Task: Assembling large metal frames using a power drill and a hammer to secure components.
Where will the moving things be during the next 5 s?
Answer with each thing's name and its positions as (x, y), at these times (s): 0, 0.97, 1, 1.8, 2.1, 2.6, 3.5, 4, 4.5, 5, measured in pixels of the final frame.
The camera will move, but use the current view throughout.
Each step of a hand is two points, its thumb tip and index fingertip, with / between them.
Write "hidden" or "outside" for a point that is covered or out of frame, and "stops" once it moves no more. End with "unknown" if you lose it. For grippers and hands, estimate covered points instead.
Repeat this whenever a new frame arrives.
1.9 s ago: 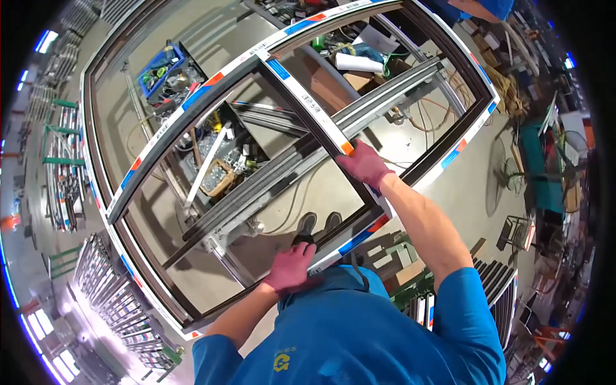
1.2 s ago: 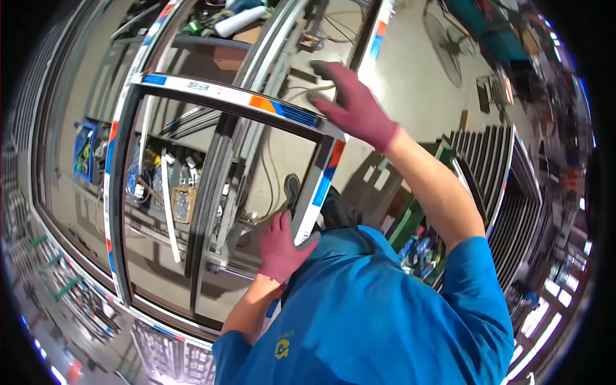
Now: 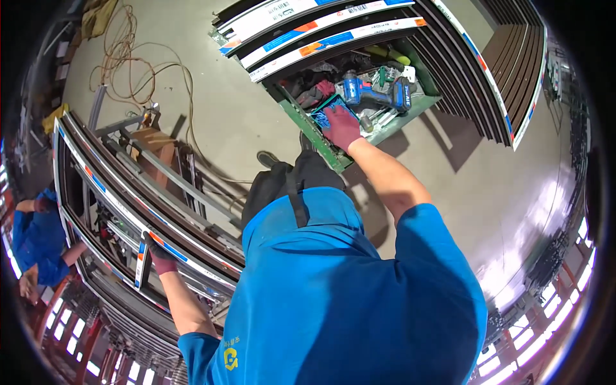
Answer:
blue cordless drill: (375, 93) (375, 93) (375, 93) (375, 93) (375, 93) (372, 90) (224, 205) (204, 220) (174, 195) (177, 194)
blue screw: hidden hidden hidden (311, 124) (272, 134) (207, 186) (159, 192) (155, 214) (147, 202) (157, 224)
left hand: (144, 234)/(157, 224) (163, 254)/(153, 253) (161, 254)/(150, 254) (310, 137)/(309, 127) (273, 137)/(277, 134) (213, 189)/(214, 179) (160, 199)/(160, 181) (156, 216)/(158, 205) (162, 243)/(159, 231) (148, 220)/(150, 218)
right hand: (326, 129)/(328, 112) (332, 116)/(337, 109) (332, 116)/(338, 109) (314, 137)/(317, 129) (302, 154)/(297, 136) (371, 101)/(370, 84) (244, 215)/(220, 187) (220, 219)/(201, 204) (195, 203)/(187, 189) (193, 200)/(185, 191)

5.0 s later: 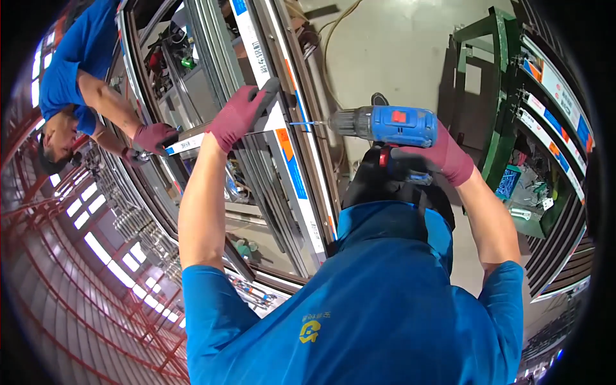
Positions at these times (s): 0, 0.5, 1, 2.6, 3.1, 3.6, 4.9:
blue cordless drill: (395, 133) (388, 125) (375, 121) (380, 134) (366, 169) (367, 171) (378, 99)
blue screw: hidden hidden hidden hidden (286, 148) (298, 133) (298, 108)
left hand: (265, 95)/(262, 91) (259, 104)/(255, 97) (260, 105)/(260, 94) (208, 87)/(225, 79) (270, 144)/(258, 122) (298, 127)/(289, 107) (322, 129)/(307, 107)
right hand: (397, 154)/(385, 126) (385, 146)/(372, 134) (378, 148)/(362, 130) (387, 160)/(367, 131) (378, 192)/(358, 152) (374, 174)/(360, 147) (385, 117)/(367, 97)

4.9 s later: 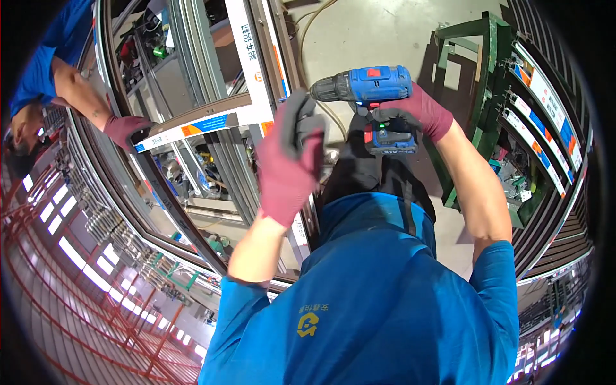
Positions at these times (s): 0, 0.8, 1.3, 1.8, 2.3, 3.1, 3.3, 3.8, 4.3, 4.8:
blue cordless drill: (375, 93) (368, 98) (353, 98) (347, 102) (496, 215) (512, 170) (504, 169) hidden hidden hidden
long grey strip: (267, 196) (267, 196) (267, 196) (267, 196) (267, 196) (267, 196) (267, 196) (296, 218) (234, 273) (262, 275)
left hand: (314, 123)/(296, 99) (260, 72)/(252, 75) (262, 77)/(252, 75) (264, 77)/(251, 73) (255, 116)/(257, 78) (220, 153)/(203, 144) (284, 217)/(274, 203) (306, 219)/(300, 211) (280, 254)/(262, 251) (297, 285)/(287, 286)
right hand: (378, 111)/(358, 91) (370, 116)/(359, 95) (364, 119)/(337, 92) (358, 131)/(350, 98) (483, 225)/(491, 207) (501, 188)/(515, 176) (497, 178)/(513, 166) (380, 194)/(362, 177) (253, 221)/(235, 221) (174, 235)/(156, 235)

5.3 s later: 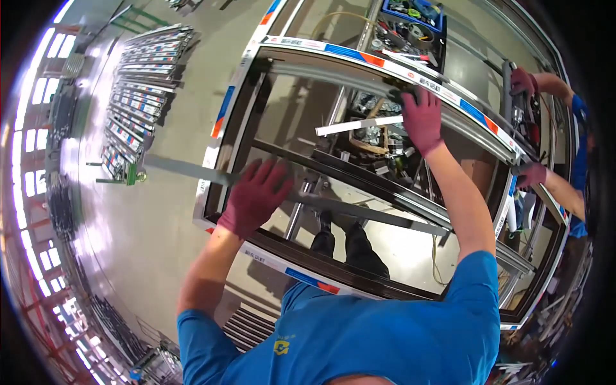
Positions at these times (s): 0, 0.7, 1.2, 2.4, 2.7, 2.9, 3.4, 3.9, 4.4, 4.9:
long grey strip: (298, 197) (293, 202) (347, 159) (386, 169) (385, 181) (385, 181) hidden hidden hidden hidden
long grey strip: (395, 94) (306, 190) (349, 152) (387, 167) (388, 174) (388, 174) hidden hidden hidden hidden
left hand: (278, 192)/(288, 177) (267, 194)/(275, 172) (321, 173)/(335, 149) (282, 255)/(281, 240) (300, 252)/(294, 233) (302, 251)/(295, 238) (229, 273)/(226, 266) (198, 271)/(201, 270) (165, 201)/(168, 201) (168, 170)/(171, 171)
right hand: (407, 109)/(405, 96) (332, 225)/(329, 182) (371, 172)/(373, 147) (435, 214)/(436, 194) (446, 194)/(448, 175) (421, 158)/(429, 139) (228, 166)/(253, 151) (233, 171)/(245, 154) (255, 177)/(271, 165) (272, 96)/(294, 99)

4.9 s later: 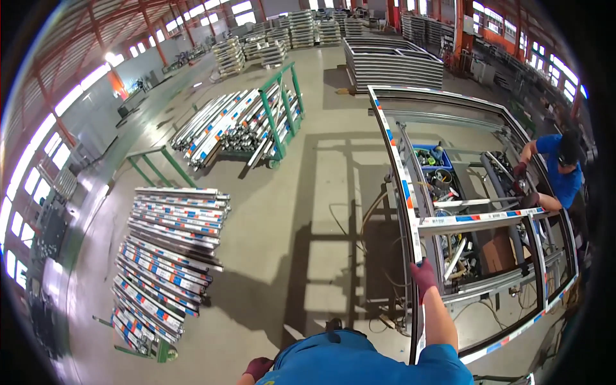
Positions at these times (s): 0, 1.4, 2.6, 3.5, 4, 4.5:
large metal window frame: (476, 197) (472, 205) (479, 215) stops
left hand: (272, 361)/(270, 361) (385, 173)/(392, 173) stops
right hand: (410, 266)/(421, 262) (400, 275)/(414, 270) (397, 273)/(413, 269) stops

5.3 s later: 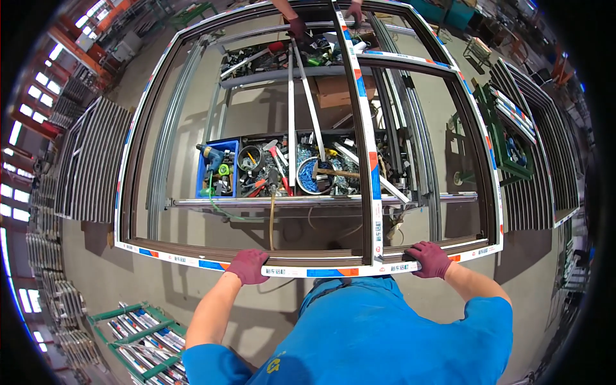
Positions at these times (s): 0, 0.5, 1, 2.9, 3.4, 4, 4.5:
large metal window frame: (313, 123) (307, 128) (283, 157) (66, 189) (58, 187) (54, 191) (52, 196)
left hand: (268, 275)/(264, 260) (268, 274)/(265, 259) (275, 267)/(272, 249) (148, 301)/(154, 305) (98, 275)/(101, 277) (100, 279)/(103, 283) (62, 233)/(65, 236)
right hand: (413, 274)/(408, 252) (414, 271)/(410, 252) (347, 275)/(342, 258) (78, 204)/(80, 200) (68, 201)/(69, 199) (62, 201)/(63, 199) (59, 209)/(59, 207)

